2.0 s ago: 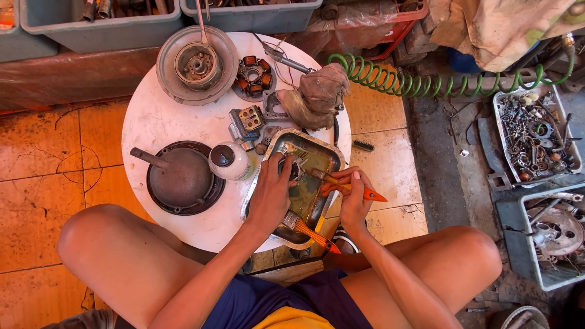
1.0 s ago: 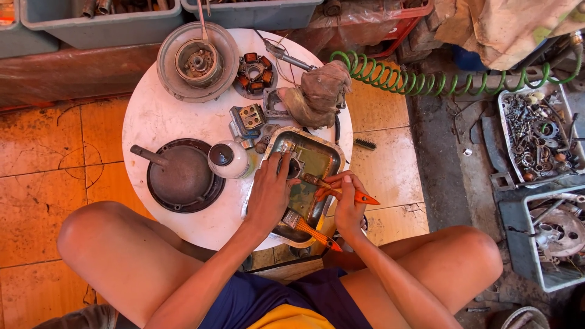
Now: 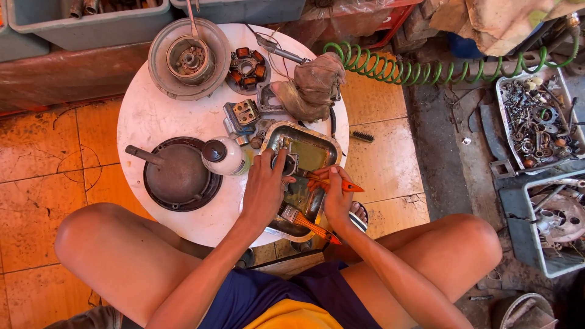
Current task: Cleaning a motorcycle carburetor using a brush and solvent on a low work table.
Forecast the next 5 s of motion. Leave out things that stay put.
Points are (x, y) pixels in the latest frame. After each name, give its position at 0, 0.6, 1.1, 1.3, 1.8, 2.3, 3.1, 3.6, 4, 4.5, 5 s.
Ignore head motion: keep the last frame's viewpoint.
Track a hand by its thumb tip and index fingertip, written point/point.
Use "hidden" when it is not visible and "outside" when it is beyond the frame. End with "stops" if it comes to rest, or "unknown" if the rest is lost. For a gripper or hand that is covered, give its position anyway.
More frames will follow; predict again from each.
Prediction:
red-orange handled paintbrush: (329, 181) (340, 173) (344, 171) (340, 169) (339, 170) (337, 163) (337, 164) (331, 164) (330, 163) (327, 164) (334, 183)
carburetor with green cap: (285, 164) (285, 170) (285, 172) (288, 172) (288, 176) (290, 177) (291, 179) (290, 180) (289, 177) (287, 180) (284, 181)
left hand: (293, 175)/(286, 149) (295, 175)/(289, 155) (293, 179)/(287, 158) (291, 184)/(293, 161) (291, 189)/(293, 168) (290, 196)/(296, 173) (296, 205)/(302, 189) (293, 206)/(302, 192) (292, 202)/(304, 192) (299, 208)/(296, 195) (285, 210)/(276, 162)
right hand: (335, 167)/(324, 180) (347, 157)/(330, 166) (347, 154)/(332, 167) (345, 154)/(330, 170) (341, 151)/(326, 166) (341, 147)/(329, 164) (336, 144)/(328, 165) (331, 146)/(322, 164) (332, 144)/(322, 161) (326, 151)/(327, 165) (330, 167)/(319, 181)

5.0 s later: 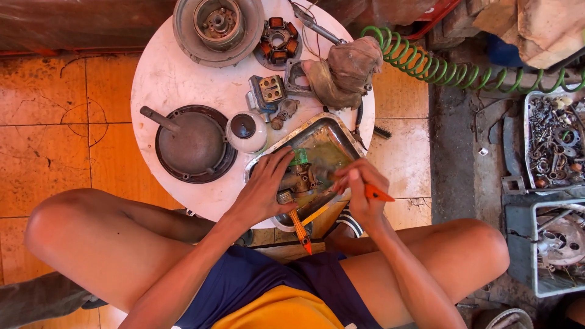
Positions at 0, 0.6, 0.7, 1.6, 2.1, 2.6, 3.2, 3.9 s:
red-orange handled paintbrush: (355, 186) (322, 198) (322, 198) (327, 198) (343, 180) (273, 145) (244, 115) (265, 111)
carburetor with green cap: (300, 175) (293, 177) (293, 177) (296, 175) (273, 177) stops
clear plastic bottle with black cap: (247, 132) (247, 132) (247, 132) (247, 132) (247, 132) (229, 130) (203, 91) (206, 59)
left hand: (296, 204)/(294, 153) (286, 166)/(294, 149) (287, 166)/(293, 150) (283, 169)/(292, 153) (267, 178)/(243, 170) (252, 147)/(219, 109) (227, 113)/(190, 67) (227, 88)/(189, 40)
right hand: (354, 168)/(338, 180) (316, 183)/(310, 197) (316, 184)/(311, 198) (317, 186)/(315, 205) (334, 175)/(321, 176) (253, 151)/(252, 126) (216, 118)/(219, 92) (249, 123)/(242, 100)

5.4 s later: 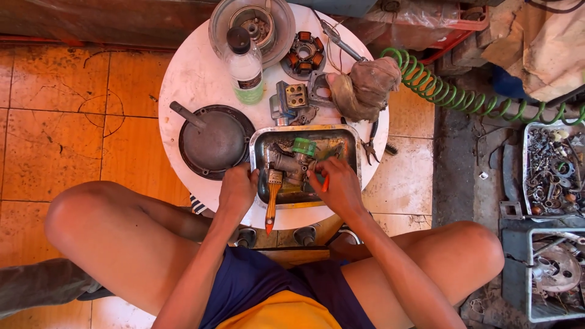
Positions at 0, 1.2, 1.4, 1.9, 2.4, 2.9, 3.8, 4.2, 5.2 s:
red-orange handled paintbrush: (329, 169) (327, 159) (328, 160) (355, 169) (351, 165) (347, 165) (351, 177) (332, 183) (325, 177)
carburetor with green cap: (298, 162) (298, 162) (298, 162) (305, 152) (307, 152) (311, 156) (309, 147) stops
left hand: (253, 171)/(253, 180) (257, 162)/(253, 169) (261, 166)/(252, 171) (279, 159)/(283, 141) (293, 141)/(293, 138) (294, 148)/(291, 153) (289, 151)/(284, 154) stops
right hand: (309, 173)/(317, 171) (317, 153)/(316, 147) (321, 153)/(316, 145) (350, 160)/(344, 166) (346, 154)/(340, 160) (345, 155)/(337, 161) (350, 166)/(339, 167) (323, 173)/(316, 172) (317, 168)/(310, 172)

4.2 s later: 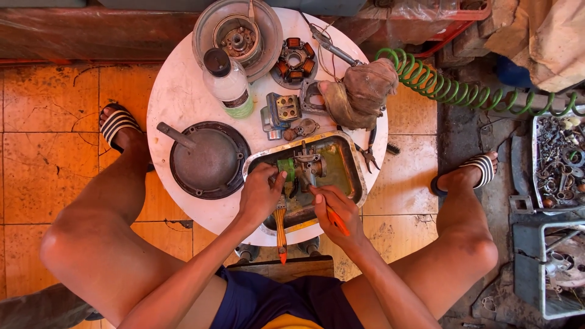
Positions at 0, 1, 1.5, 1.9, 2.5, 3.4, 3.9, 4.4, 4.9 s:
red-orange handled paintbrush: (327, 207) (319, 200) (328, 203) (336, 198) (351, 190) (346, 198) (353, 193) (345, 200) (358, 195)
right hand: (317, 197)/(309, 195) (310, 192)/(304, 195) (322, 192)/(311, 190) (331, 185)/(318, 185) (346, 175)/(332, 178) (339, 184)/(326, 196) (347, 179)/(335, 188) (344, 186)/(329, 191) (354, 181)/(343, 190)

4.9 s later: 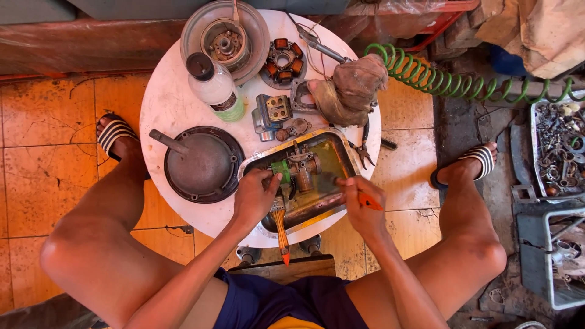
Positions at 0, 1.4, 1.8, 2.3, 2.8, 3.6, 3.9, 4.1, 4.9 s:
red-orange handled paintbrush: (353, 192) (340, 191) (350, 181) (346, 181) (346, 195) (362, 192) (330, 188) (328, 191) (336, 186)
left hand: (279, 176)/(274, 180) (279, 176)/(275, 192) (279, 176)/(276, 188) (280, 175)/(277, 184) (281, 176)/(276, 191) (282, 176)/(277, 190) (284, 175)/(278, 193) (285, 178)/(278, 195) (283, 181)/(274, 198)
right hand: (348, 179)/(337, 188) (334, 173)/(320, 180) (351, 169)/(340, 179) (341, 167)/(327, 172) (344, 180)/(332, 187) (360, 175)/(342, 174) (326, 172)/(313, 178) (318, 174)/(308, 181) (330, 168)/(318, 183)

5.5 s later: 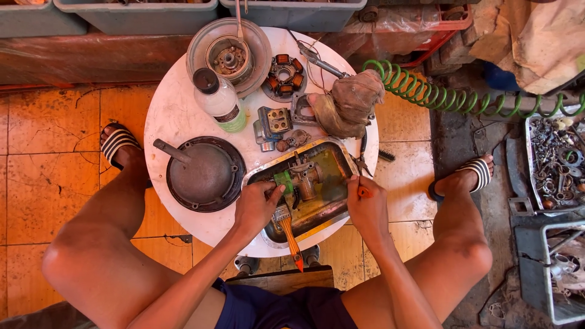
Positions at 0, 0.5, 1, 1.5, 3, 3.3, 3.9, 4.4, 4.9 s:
red-orange handled paintbrush: (357, 187) (320, 209) (311, 208) (310, 211) (339, 208) (341, 205) (342, 209) (347, 204) (343, 203)
right hand: (356, 175)/(349, 192) (310, 198)/(302, 201) (300, 195)/(294, 196) (299, 198)/(294, 201) (332, 193)/(331, 208) (335, 189)/(335, 209) (334, 192)/(340, 219) (342, 193)/(334, 218) (345, 192)/(338, 217)

